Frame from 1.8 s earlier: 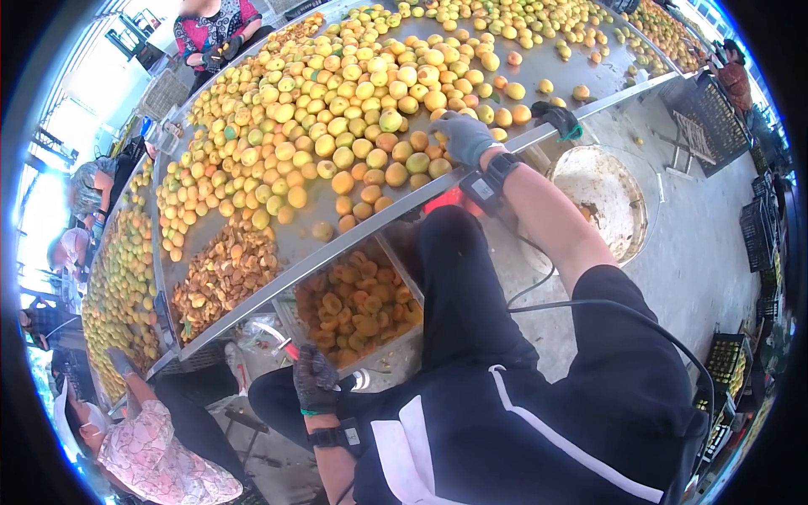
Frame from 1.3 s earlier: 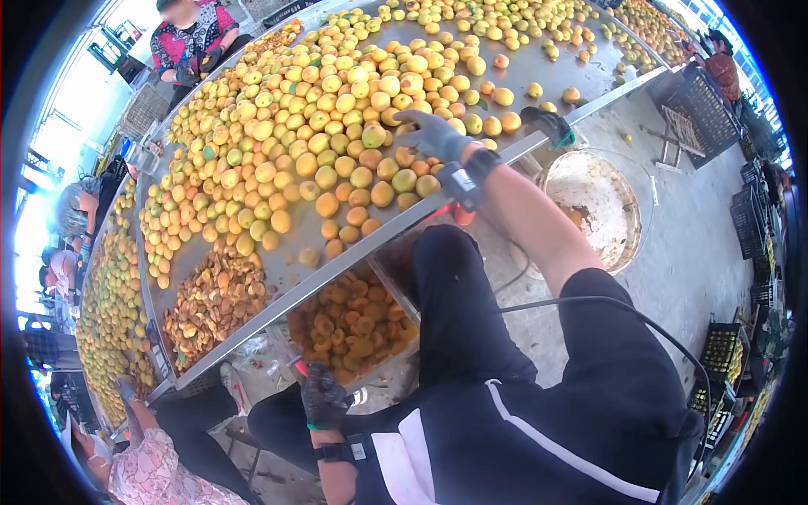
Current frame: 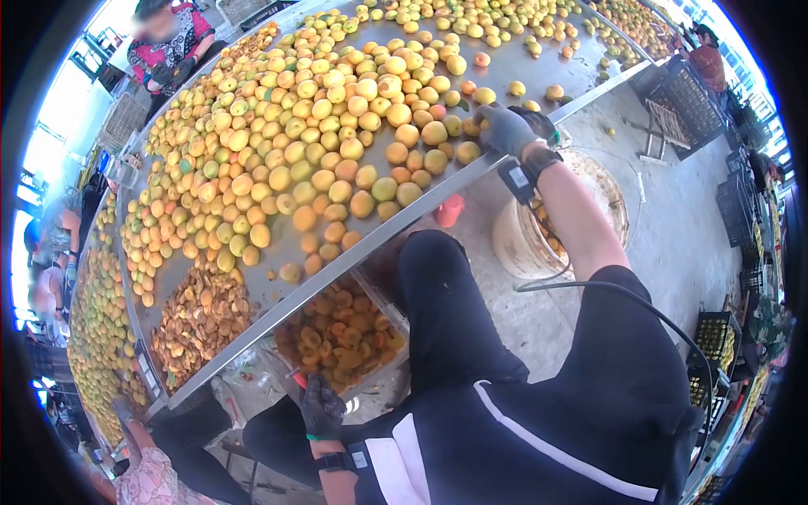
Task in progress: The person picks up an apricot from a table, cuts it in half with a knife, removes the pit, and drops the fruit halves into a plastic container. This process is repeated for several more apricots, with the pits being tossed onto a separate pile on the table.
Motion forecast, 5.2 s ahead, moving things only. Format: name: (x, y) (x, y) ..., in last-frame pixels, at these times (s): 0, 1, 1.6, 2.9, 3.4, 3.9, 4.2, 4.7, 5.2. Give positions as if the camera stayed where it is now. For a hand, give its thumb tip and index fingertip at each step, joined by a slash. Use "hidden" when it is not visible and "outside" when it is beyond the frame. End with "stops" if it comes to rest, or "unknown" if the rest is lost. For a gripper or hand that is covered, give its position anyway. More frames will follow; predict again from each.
red-handled curved knife: (293, 372) (305, 370) (311, 364) (318, 367) (287, 386) (302, 395) (304, 395) (302, 414) (288, 421)
orange apricot: hidden hidden hidden (326, 365) (327, 362) (301, 399) (296, 402) (305, 406) (296, 420)
left hand: (315, 378)/(318, 382) (328, 378)/(330, 381) (334, 375)/(334, 376) (333, 385)/(317, 385) (310, 413)/(315, 399) (324, 422)/(317, 407) (327, 419)/(307, 407) (322, 430)/(299, 416) (304, 435)/(289, 424)
right hand: (483, 132)/(476, 119) (447, 140)/(439, 126) (354, 189)/(339, 183) (316, 372)/(305, 360) (314, 340)/(301, 359) (308, 394)/(284, 385) (300, 411)/(281, 396) (304, 417)/(294, 409) (306, 434)/(280, 421)

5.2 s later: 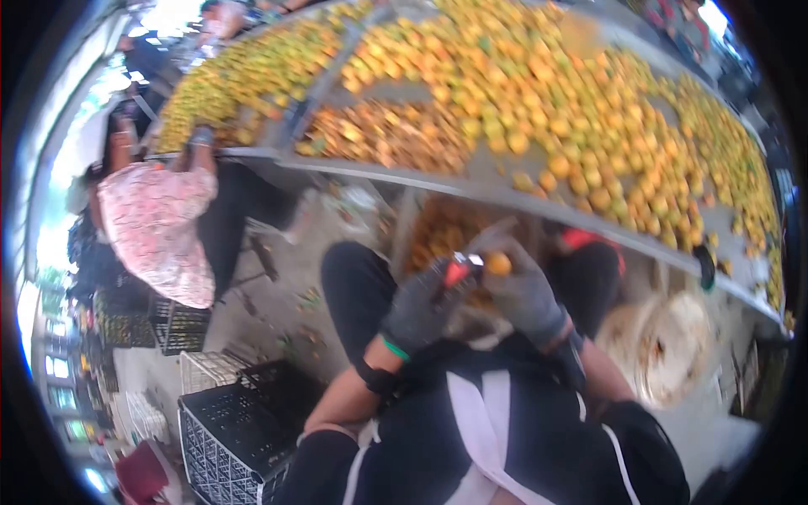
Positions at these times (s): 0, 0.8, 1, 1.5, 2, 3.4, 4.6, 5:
red-handled curved knife: (465, 261) (467, 285) (465, 287) (471, 298) (481, 300) (465, 294) (465, 301) (468, 302)
orange apricot: (497, 264) (492, 285) (487, 290) (489, 299) (496, 300) (512, 263) (494, 287) (496, 291)
left hand: (464, 285)/(459, 265) (467, 310)/(458, 289) (467, 313)/(459, 293) (467, 318)/(459, 304) (472, 315)/(465, 291) (462, 318)/(456, 295) stops
right hand: (486, 283)/(481, 253) (483, 309)/(478, 276) (480, 314)/(473, 279) (484, 323)/(475, 276) (487, 320)/(483, 278) (499, 281)/(499, 249) (479, 306)/(487, 275) (483, 315)/(487, 281)

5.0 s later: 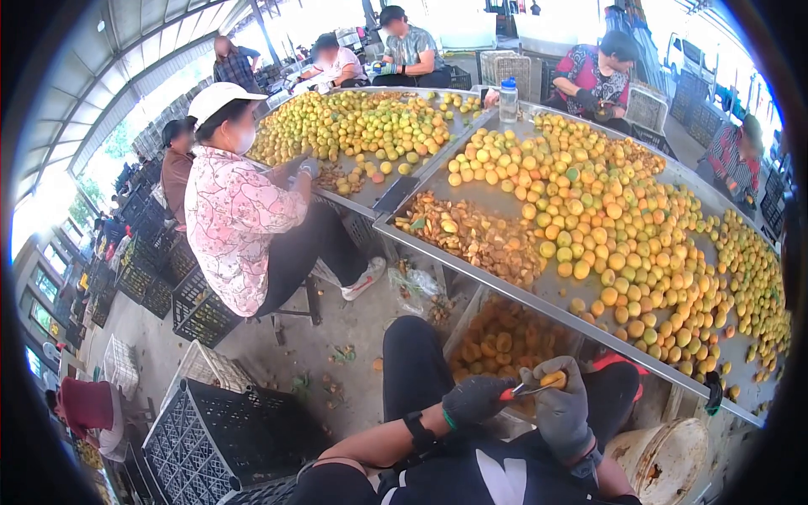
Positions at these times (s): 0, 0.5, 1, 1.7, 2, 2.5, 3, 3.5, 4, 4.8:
orange apricot: (553, 380) (551, 370) (544, 375) (539, 377) (538, 378) (548, 372) (543, 378) (537, 371) stops
right hand: (538, 397)/(550, 371) (542, 379)/(543, 357) (551, 370)/(534, 359) (537, 380)/(524, 367) (530, 383)/(521, 370) (543, 376)/(535, 356) (542, 381)/(534, 358) (541, 372)/(530, 354) (534, 376)/(526, 358) (535, 376)/(529, 353)

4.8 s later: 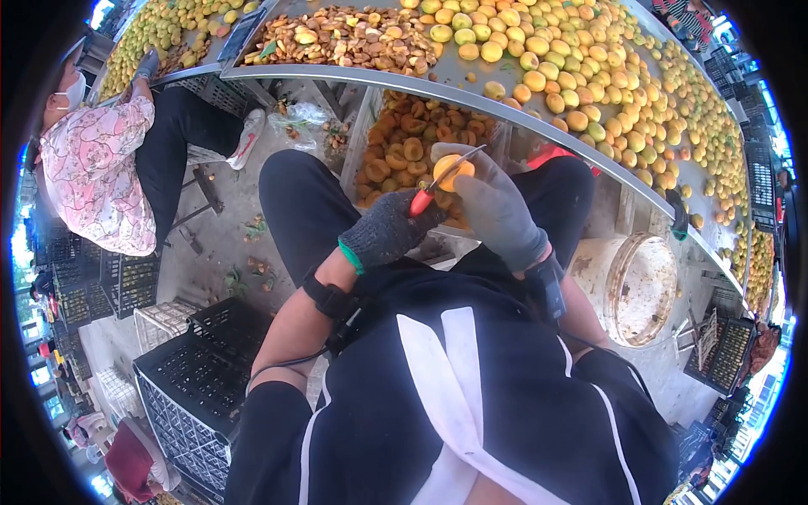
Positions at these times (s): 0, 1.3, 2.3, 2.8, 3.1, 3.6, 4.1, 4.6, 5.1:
red-handled curved knife: (429, 189) (398, 172) (394, 119) (427, 144) (434, 148) (433, 149) (435, 144) (435, 153) (438, 164)
orange apricot: (453, 173) (434, 196) (447, 65) (464, 97) (473, 102) (471, 110) (468, 107) (463, 118) (456, 134)
left hand: (443, 218)/(433, 217) (422, 196)/(418, 202) (410, 134)/(403, 137) (435, 155)/(424, 151) (445, 163)/(437, 157) (439, 160)/(428, 153) (440, 153)/(434, 144) (448, 174)/(440, 173) (449, 179)/(440, 185)
right hand: (454, 182)/(438, 150) (442, 204)/(424, 185) (451, 71)/(437, 50) (453, 114)/(446, 81) (466, 127)/(457, 84) (465, 131)/(453, 82) (465, 120)/(458, 74) (471, 132)/(453, 88) (461, 148)/(452, 118)

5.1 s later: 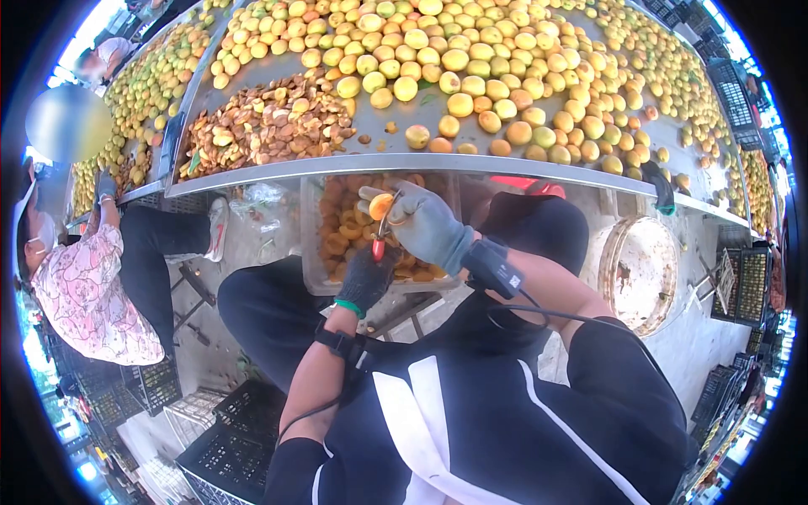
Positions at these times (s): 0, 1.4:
right hand: (391, 221)/(375, 190) (391, 226)/(394, 223)

